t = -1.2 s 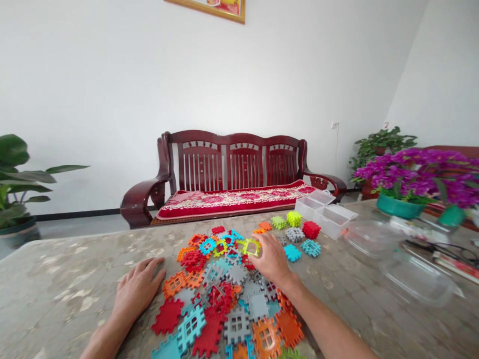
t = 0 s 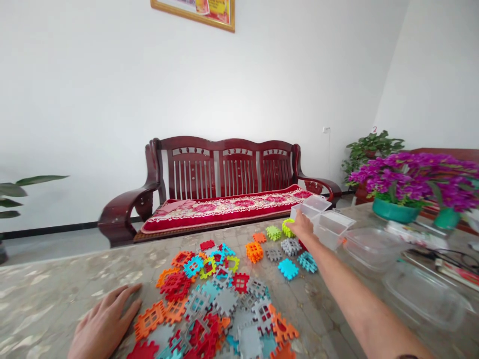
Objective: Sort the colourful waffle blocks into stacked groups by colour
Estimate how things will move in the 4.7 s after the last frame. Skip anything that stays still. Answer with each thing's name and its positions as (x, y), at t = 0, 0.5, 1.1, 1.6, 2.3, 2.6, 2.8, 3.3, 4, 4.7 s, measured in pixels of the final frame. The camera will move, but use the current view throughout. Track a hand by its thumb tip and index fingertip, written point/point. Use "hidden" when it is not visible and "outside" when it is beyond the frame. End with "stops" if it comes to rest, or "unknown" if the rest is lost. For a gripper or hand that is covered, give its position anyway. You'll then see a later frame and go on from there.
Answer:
lime open-frame waffle block: (232, 264) (232, 264) (229, 263) (241, 262) (258, 284) (256, 286) (259, 285) (260, 284) (267, 251) (292, 219)
right hand: (287, 223)/(296, 213) (254, 249)/(248, 247) (234, 269)/(232, 271) (246, 266)/(247, 268) (259, 284)/(255, 276) (260, 297)/(252, 279) (262, 297)/(253, 277) (265, 294)/(255, 276) (272, 258)/(265, 242) (299, 225)/(288, 214)

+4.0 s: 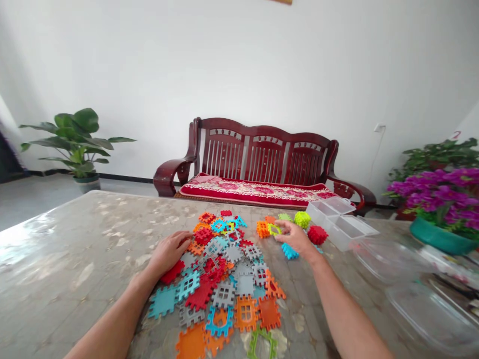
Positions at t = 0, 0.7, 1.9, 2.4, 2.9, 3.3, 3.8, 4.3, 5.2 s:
lime open-frame waffle block: (274, 229) (306, 212) (301, 217) stops
green round-hole waffle block: (263, 346) (263, 346) (263, 346) (263, 346) (263, 346) (263, 346) (263, 346) (255, 340) (251, 318)
bunch of grey, orange and blue waffle blocks: (241, 289) (241, 289) (241, 289) (241, 289) (241, 289) (241, 289) (235, 288) (232, 284) (242, 272)
bunch of orange and red waffle blocks: (270, 302) (270, 302) (270, 302) (270, 302) (270, 302) (270, 302) (275, 292) (281, 293) (263, 288)
left hand: (190, 240)/(194, 238) (191, 240)/(195, 237) (190, 239)/(195, 238) (190, 240)/(195, 238) (190, 240)/(195, 238) (190, 240)/(196, 238) (190, 240)/(195, 238) (190, 238)/(194, 235) (226, 321)/(238, 272)
right hand: (277, 237)/(274, 223) (312, 220)/(303, 208) (267, 261)/(263, 251) (262, 260)/(258, 251) (263, 263)/(261, 257) (265, 261)/(261, 259) (228, 340)/(225, 286) (230, 320)/(230, 271) (251, 302)/(252, 262)

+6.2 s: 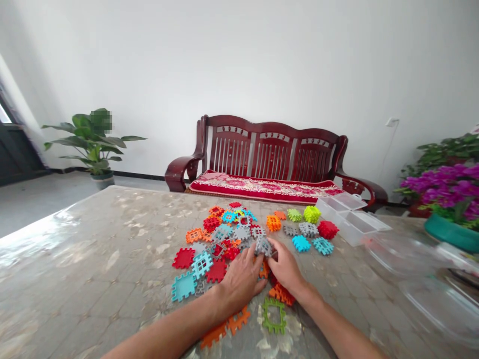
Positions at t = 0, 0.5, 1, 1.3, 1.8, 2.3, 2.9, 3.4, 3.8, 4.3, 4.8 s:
green round-hole waffle block: (274, 315) (274, 315) (274, 315) (274, 315) (277, 316) (274, 301) (263, 283) (231, 227) stops
bunch of grey, orange and blue waffle blocks: (263, 249) (257, 231) (246, 235) stops
bunch of orange and red waffle blocks: (281, 293) (281, 293) (281, 293) (279, 283) (276, 278) (278, 270) (271, 256) (234, 237) (223, 240) stops
bunch of light blue, red and grey waffle blocks: (201, 270) (201, 270) (201, 270) (201, 270) (201, 270) (201, 270) (201, 270) (201, 270) (184, 276) (177, 280) (172, 284)
left hand: (264, 282)/(264, 257) (249, 251)/(257, 238) (232, 240)/(237, 235) (259, 280)/(257, 259) (279, 336)/(274, 283) (269, 311)/(274, 280) (258, 290)/(264, 263) (225, 238)/(226, 217) (178, 305)/(198, 257) (188, 297)/(201, 269) (181, 306)/(201, 271)
right hand: (270, 257)/(265, 239) (262, 234)/(253, 226) (266, 251)/(260, 238) (279, 298)/(273, 267) (277, 297)/(275, 278) (275, 287)/(276, 270) (267, 270)/(263, 252) (244, 229)/(245, 215) (224, 294)/(221, 257) (212, 289)/(205, 262) (212, 302)/(199, 270)

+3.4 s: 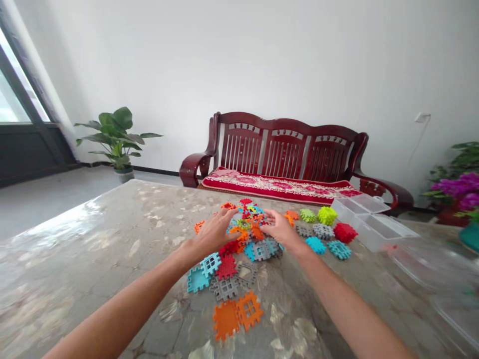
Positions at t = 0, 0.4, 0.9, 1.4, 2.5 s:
bunch of orange and red waffle blocks: (248, 233) (237, 236) stops
bunch of light blue, red and grey waffle blocks: (213, 269) (208, 269) (204, 273) (200, 276) (227, 218)
left hand: (238, 234)/(240, 213) (194, 295)/(212, 251) (203, 289)/(215, 263) (196, 296)/(215, 265) (231, 228)/(239, 213)
right hand: (258, 227)/(258, 212) (238, 289)/(234, 252) (226, 283)/(219, 256) (226, 296)/(213, 264) (248, 228)/(240, 209)

